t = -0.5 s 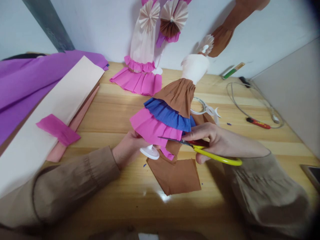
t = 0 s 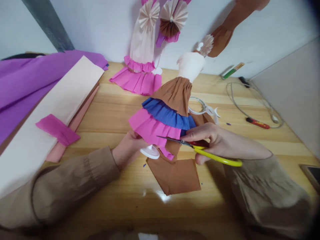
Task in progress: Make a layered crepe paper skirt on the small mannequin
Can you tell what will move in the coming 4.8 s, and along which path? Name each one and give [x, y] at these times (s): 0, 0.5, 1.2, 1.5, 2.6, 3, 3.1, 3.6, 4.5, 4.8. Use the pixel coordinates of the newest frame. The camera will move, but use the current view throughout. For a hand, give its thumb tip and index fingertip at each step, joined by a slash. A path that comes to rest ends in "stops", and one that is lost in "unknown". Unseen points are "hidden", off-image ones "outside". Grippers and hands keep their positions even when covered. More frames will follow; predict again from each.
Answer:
small mannequin with brown, blue and pink layered skirt: [170, 105] [168, 104] [166, 100] [161, 99] [172, 101] stops
scissors with yellow and red handles: [194, 147] [193, 147] [196, 150] [211, 147] [194, 150] [187, 152] [187, 152] [189, 150] stops
left hand: [161, 142]/[159, 132] [156, 142]/[155, 134] [156, 140]/[160, 130] [156, 140]/[158, 133] [165, 145]/[165, 131] [164, 144]/[165, 132] [165, 145]/[165, 133] [164, 144]/[164, 130] [164, 144]/[164, 143] [163, 144]/[162, 142]
right hand: [191, 165]/[178, 151] [190, 165]/[176, 151] [193, 167]/[179, 150] [206, 161]/[190, 146] [189, 166]/[176, 152] [182, 169]/[177, 155] [182, 170]/[177, 156] [185, 168]/[174, 154] [186, 169]/[174, 155] [186, 168]/[177, 157]

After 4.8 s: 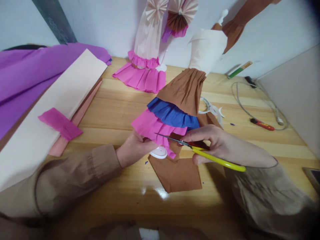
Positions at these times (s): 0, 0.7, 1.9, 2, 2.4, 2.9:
small mannequin with brown, blue and pink layered skirt: [180, 99] [173, 98] [163, 94] [165, 94] [177, 95] [174, 95]
scissors with yellow and red handles: [194, 149] [192, 151] [205, 152] [205, 152] [204, 152] [192, 150]
left hand: [166, 142]/[165, 140] [169, 142]/[169, 130] [161, 141]/[163, 129] [162, 143]/[164, 128] [169, 145]/[168, 126] [169, 144]/[168, 127]
right hand: [190, 167]/[180, 155] [186, 169]/[180, 157] [195, 166]/[187, 152] [196, 166]/[188, 152] [196, 167]/[186, 153] [185, 168]/[176, 151]

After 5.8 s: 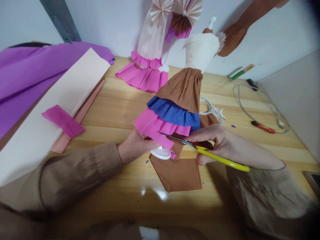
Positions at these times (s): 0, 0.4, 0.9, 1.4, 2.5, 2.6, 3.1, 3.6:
small mannequin with brown, blue and pink layered skirt: [179, 98] [178, 97] [175, 96] [173, 95] [174, 97] [172, 97] [177, 97] [177, 98]
scissors with yellow and red handles: [198, 148] [198, 149] hidden hidden [186, 148] [185, 147] [189, 149] [190, 150]
left hand: [170, 144]/[169, 132] [169, 143]/[169, 128] [172, 143]/[171, 126] [172, 142]/[170, 125] [172, 139]/[175, 122] [173, 139]/[178, 122] [176, 142]/[183, 124] [174, 141]/[181, 123]

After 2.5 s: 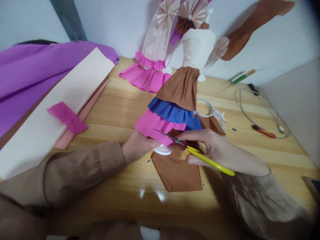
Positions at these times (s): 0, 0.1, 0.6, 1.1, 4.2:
small mannequin with brown, blue and pink layered skirt: [178, 97] [177, 97] [181, 98] [182, 98] [169, 97]
left hand: [175, 139]/[178, 122] [176, 139]/[182, 122] [179, 142]/[187, 124] [177, 141]/[185, 123] [171, 142]/[166, 135]
right hand: [178, 160]/[175, 151] [178, 160]/[175, 151] [182, 164]/[177, 153] [185, 165]/[180, 154] unknown

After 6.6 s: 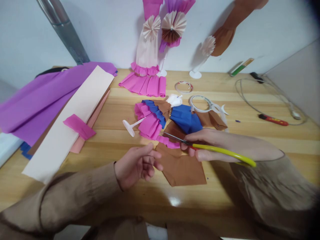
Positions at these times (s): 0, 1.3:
left hand: [154, 144]/[160, 157] [151, 132]/[155, 136]
right hand: [190, 159]/[195, 156] [189, 155]/[184, 154]

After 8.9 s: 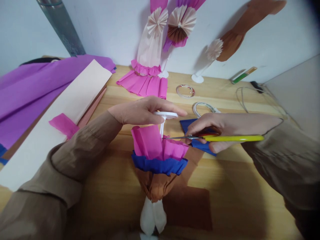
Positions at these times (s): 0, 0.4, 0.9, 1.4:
scissors with yellow and red handles: hidden [205, 139] [199, 140] [192, 139]
left hand: [165, 125]/[187, 122] [165, 125]/[187, 123] [162, 124]/[184, 123] [164, 125]/[177, 125]

